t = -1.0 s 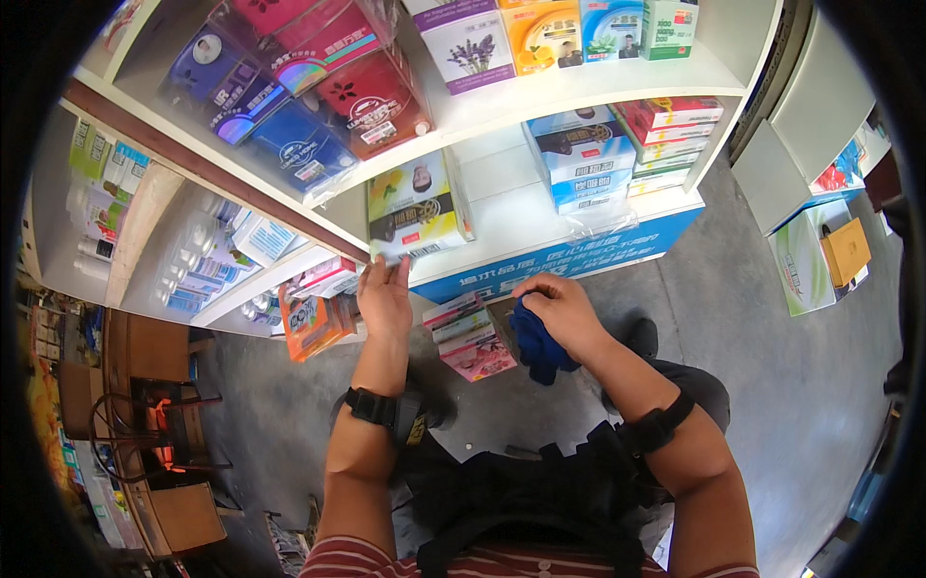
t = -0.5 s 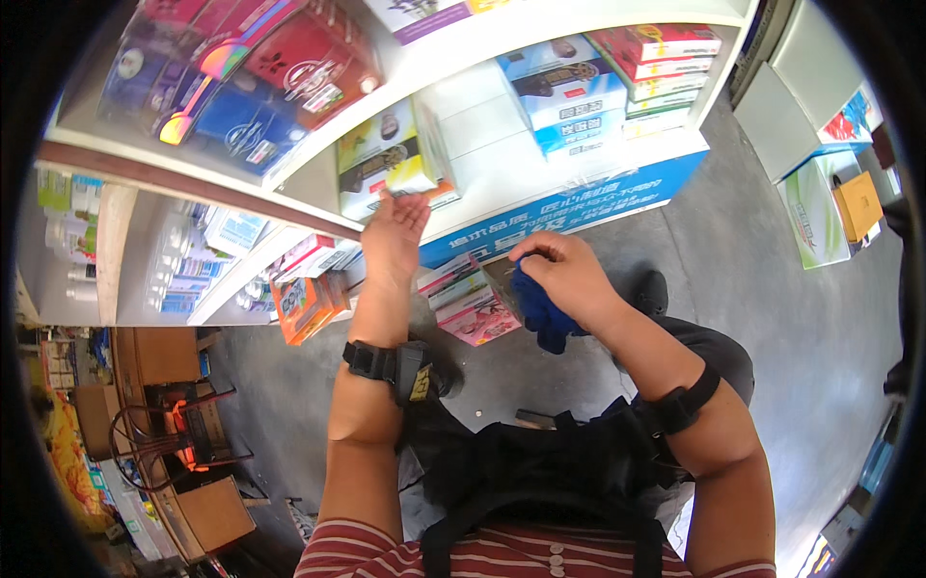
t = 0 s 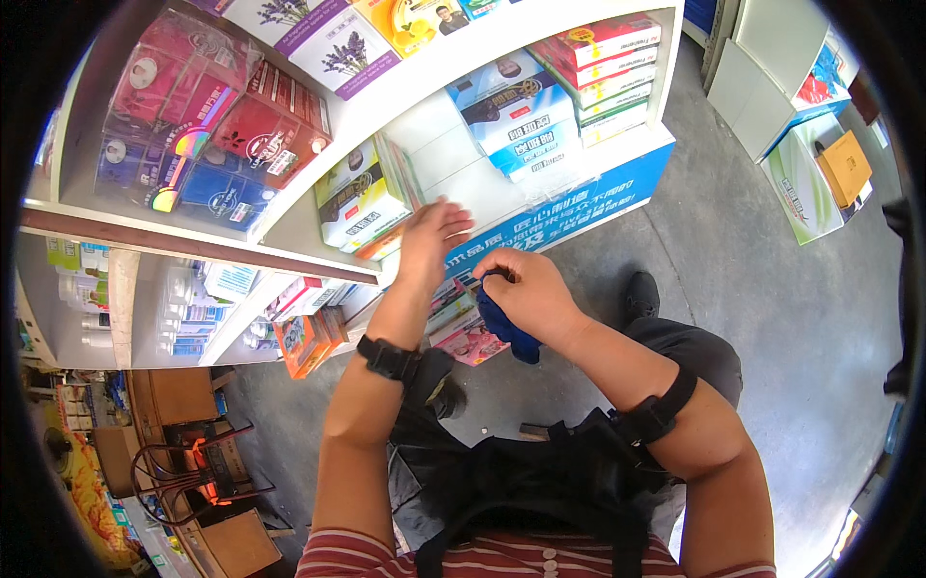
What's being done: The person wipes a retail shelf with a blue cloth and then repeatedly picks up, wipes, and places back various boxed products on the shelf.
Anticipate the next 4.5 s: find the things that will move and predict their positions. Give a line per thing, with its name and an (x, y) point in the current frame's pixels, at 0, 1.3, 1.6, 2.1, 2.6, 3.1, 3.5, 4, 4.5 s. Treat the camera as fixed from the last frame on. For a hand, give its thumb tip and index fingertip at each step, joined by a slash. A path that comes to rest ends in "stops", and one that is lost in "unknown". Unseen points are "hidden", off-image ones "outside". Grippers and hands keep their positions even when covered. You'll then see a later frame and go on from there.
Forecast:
blue cloth: (509, 327) (524, 326) (521, 321) (550, 272) (487, 335) (429, 295) (415, 257) (418, 296) (473, 360)
light blue product box with man's portrait and dark band: (505, 101) (511, 93) (510, 87) (461, 180) (396, 236) (341, 235) (341, 215) (342, 211) (350, 202)
left hand: (440, 200)/(453, 208) (479, 110)/(471, 128) (466, 93)/(482, 112) (412, 221)/(418, 213) (373, 298)/(379, 275) (327, 273)/(349, 262) (362, 276)/(360, 261) (372, 260)/(350, 237) (432, 238)/(424, 221)
right hand: (493, 278)/(485, 275) (499, 254)/(489, 254) (503, 250)/(491, 251) (565, 185)/(558, 200) (452, 302)/(469, 222) (397, 261)/(405, 207) (393, 219)/(399, 191) (401, 240)/(409, 203) (427, 310)/(426, 300)

